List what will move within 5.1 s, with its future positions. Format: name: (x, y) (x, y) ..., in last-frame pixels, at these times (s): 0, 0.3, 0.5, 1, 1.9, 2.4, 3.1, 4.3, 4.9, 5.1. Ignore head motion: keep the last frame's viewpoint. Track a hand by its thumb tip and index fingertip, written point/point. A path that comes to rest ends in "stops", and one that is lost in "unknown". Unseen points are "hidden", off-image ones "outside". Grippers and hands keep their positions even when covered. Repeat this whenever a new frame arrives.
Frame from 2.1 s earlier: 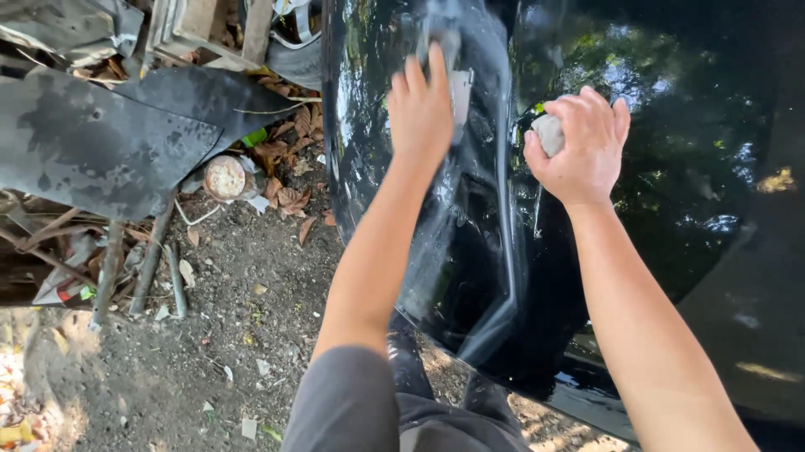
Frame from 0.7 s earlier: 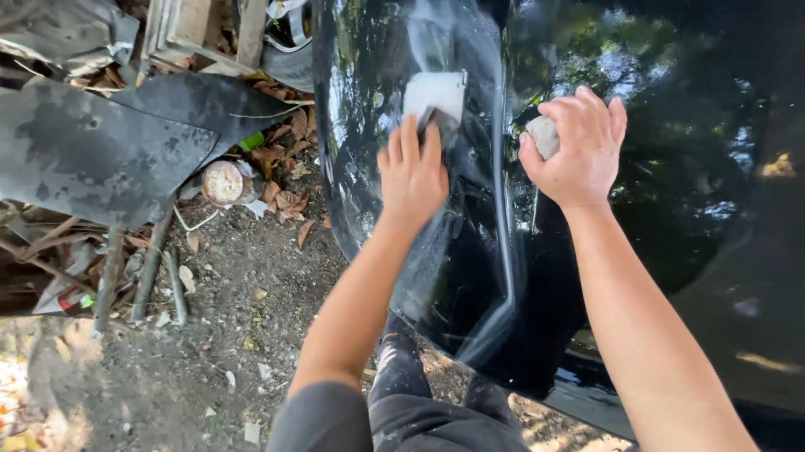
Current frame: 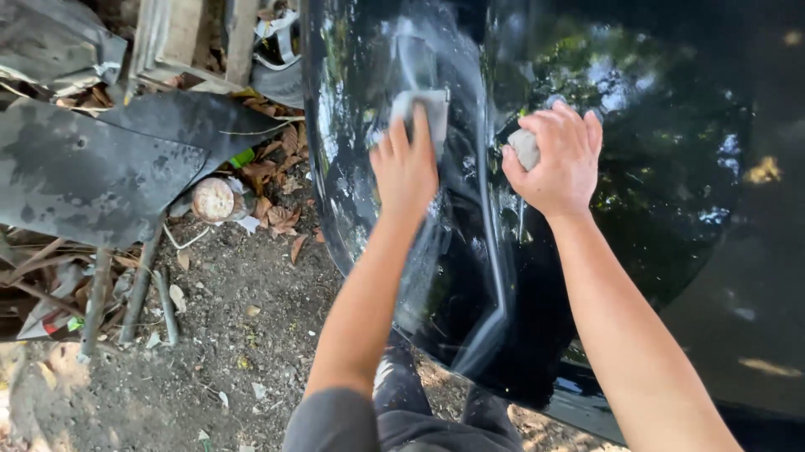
dark sandpaper-wrapped sanding block: (424, 123) (416, 74) (427, 167) (427, 139) (430, 117) (419, 69) (418, 144) (447, 145) (419, 55) (458, 143)
left hand: (428, 146)/(415, 109) (425, 100)/(414, 66) (437, 187)/(425, 155) (434, 153)/(428, 118) (432, 131)/(423, 95) (421, 100)/(413, 60) (423, 160)/(414, 126) (450, 153)/(441, 115) (434, 85)/(416, 48) (456, 157)/(450, 117)

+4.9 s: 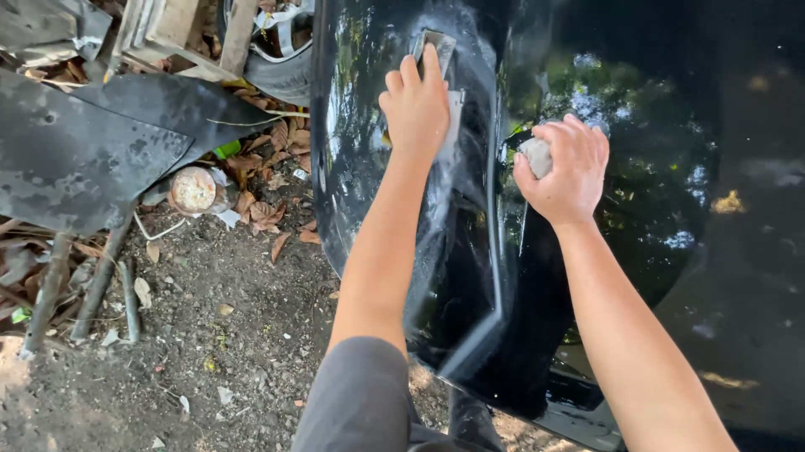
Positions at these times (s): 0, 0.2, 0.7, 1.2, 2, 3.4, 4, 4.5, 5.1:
dark sandpaper-wrapped sanding block: (431, 59) (463, 150) (464, 96) (443, 53) (462, 59) (468, 43) (485, 131) (494, 123) (455, 61)
light gray rag: (536, 156) (536, 157) (543, 161) (540, 158) (542, 160) (547, 158) (559, 158) stops
left hand: (443, 90)/(429, 51) (459, 165)/(457, 124) (468, 126)/(462, 82) (451, 83)/(442, 43) (462, 92)/(461, 51) (470, 76)/(470, 35) (480, 162)/(482, 122) (491, 159)/(494, 117) (461, 93)/(449, 55)
right hand: (521, 157)/(538, 133) (522, 156)/(539, 134) (526, 159)/(543, 139) (527, 158)/(542, 136) (526, 160)/(543, 138) (534, 160)/(549, 137) (541, 158)/(558, 136) stops

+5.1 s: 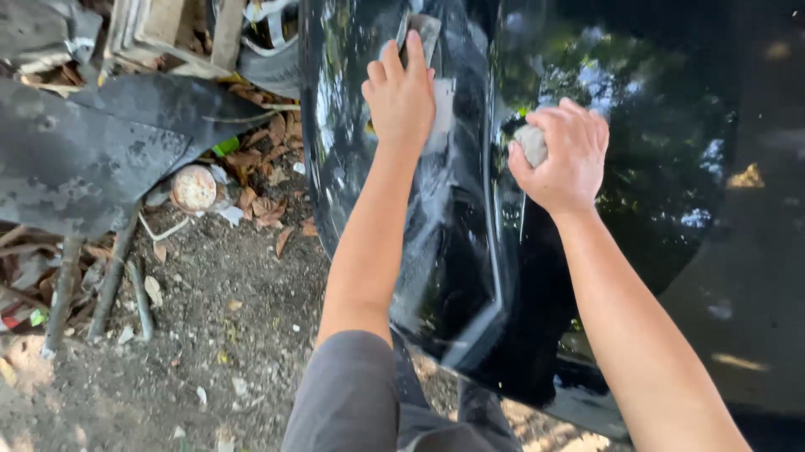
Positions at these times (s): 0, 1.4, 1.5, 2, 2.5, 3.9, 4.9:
dark sandpaper-wrapped sanding block: (419, 41) (432, 130) (434, 124) (446, 100) (464, 114) (388, 58) (388, 128)
light gray rag: (532, 144) (543, 141) (542, 143) (550, 130) (470, 19) (487, 79) outside
left hand: (429, 76)/(413, 35) (434, 150)/(431, 107) (435, 143)/(435, 101) (448, 146)/(447, 95) (436, 97)/(435, 52) (471, 61)/(481, 44) outside
right hand: (516, 146)/(530, 121) (528, 143)/(544, 120) (528, 144)/(544, 121) (539, 129)/(551, 114) outside (389, 78)/(420, 51) (378, 133)/(408, 107)

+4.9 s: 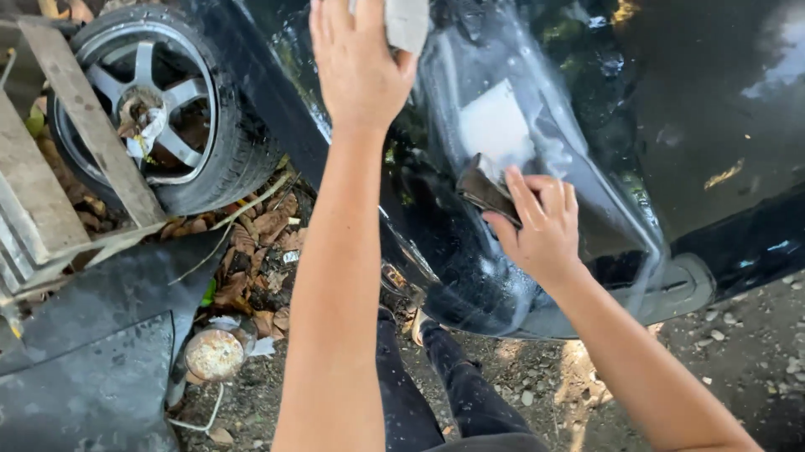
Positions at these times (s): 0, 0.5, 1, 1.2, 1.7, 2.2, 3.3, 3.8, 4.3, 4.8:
dark sandpaper-wrapped sanding block: (493, 192) (446, 154) (447, 64) (454, 161) (462, 61) (455, 98) (432, 91) (468, 177) (456, 132) (459, 61)
light gray rag: (405, 23) (407, 31) (395, 22) (391, 18) (392, 14) (387, 15) (379, 31) (390, 21) (388, 26) (380, 18)
right hand: (480, 204)/(503, 156) (445, 177)/(466, 128) (441, 123)/(470, 69) (447, 173)/(477, 120) (451, 115)/(484, 63) (446, 149)/(478, 97) (431, 147)/(458, 90) (453, 182)/(486, 138) (447, 151)/(478, 107) (451, 112)/(486, 65)

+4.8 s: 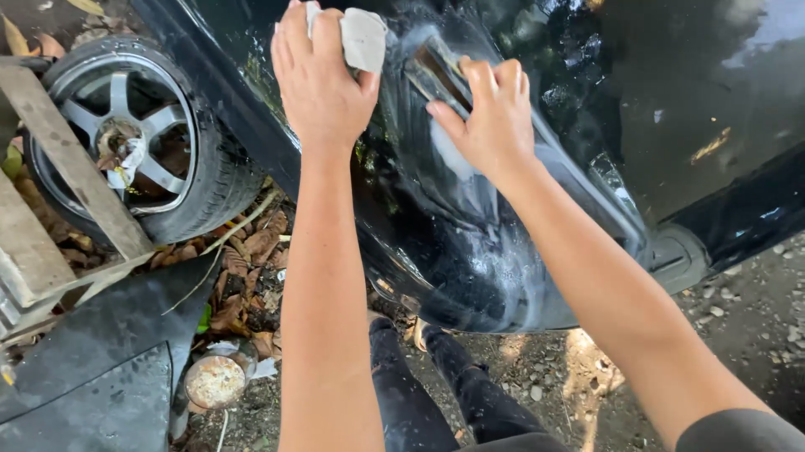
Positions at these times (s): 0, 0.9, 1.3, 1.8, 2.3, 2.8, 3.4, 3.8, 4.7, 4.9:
dark sandpaper-wrapped sanding block: (440, 75) (435, 181) (434, 187) (416, 143) (426, 86) (437, 157) (419, 77) (419, 89) (415, 92) (418, 172)
light gray rag: (360, 39) (353, 43) (350, 43) (354, 45) (356, 40) (357, 46) (359, 44) (354, 50) (364, 54) (367, 55)
left hand: (371, 50)/(337, 18) (362, 57)/(321, 13) (357, 59)/outside (357, 51)/(323, 14) (362, 56)/(330, 16) (364, 51)/(326, 15) (369, 61)/(328, 18) (363, 65)/(324, 16) unknown
right hand: (437, 125)/(467, 77) (427, 189)/(456, 143) (425, 198)/(453, 151) (414, 164)/(437, 112) (420, 131)/(451, 82) (433, 184)/(462, 136) (410, 126)/(444, 74) (419, 143)/(453, 96) (408, 151)/(438, 99) (412, 190)/(438, 139)

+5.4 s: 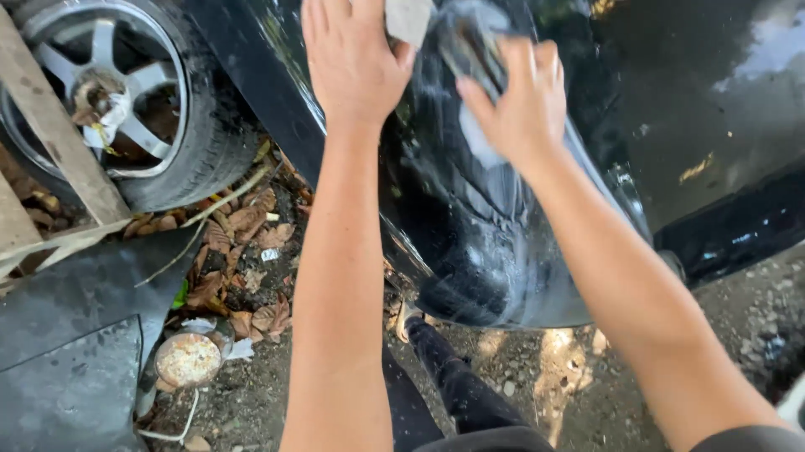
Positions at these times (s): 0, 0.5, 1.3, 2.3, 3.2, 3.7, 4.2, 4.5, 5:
dark sandpaper-wrapped sanding block: (475, 55) (476, 69) (456, 113) (442, 64) (437, 57) (455, 161) (471, 197) (563, 205) (605, 229)
light gray rag: (406, 19) (402, 15) (396, 9) hidden hidden (375, 16) (363, 18) (342, 14) (342, 14)
right hand: (461, 115)/(499, 70) (461, 112)/(502, 65) (449, 132)/(487, 83) (435, 121)/(466, 68) (439, 119)/(465, 63) (455, 181)/(478, 127) (467, 220)/(483, 168) (552, 234)/(563, 211) (655, 225)/(622, 193)

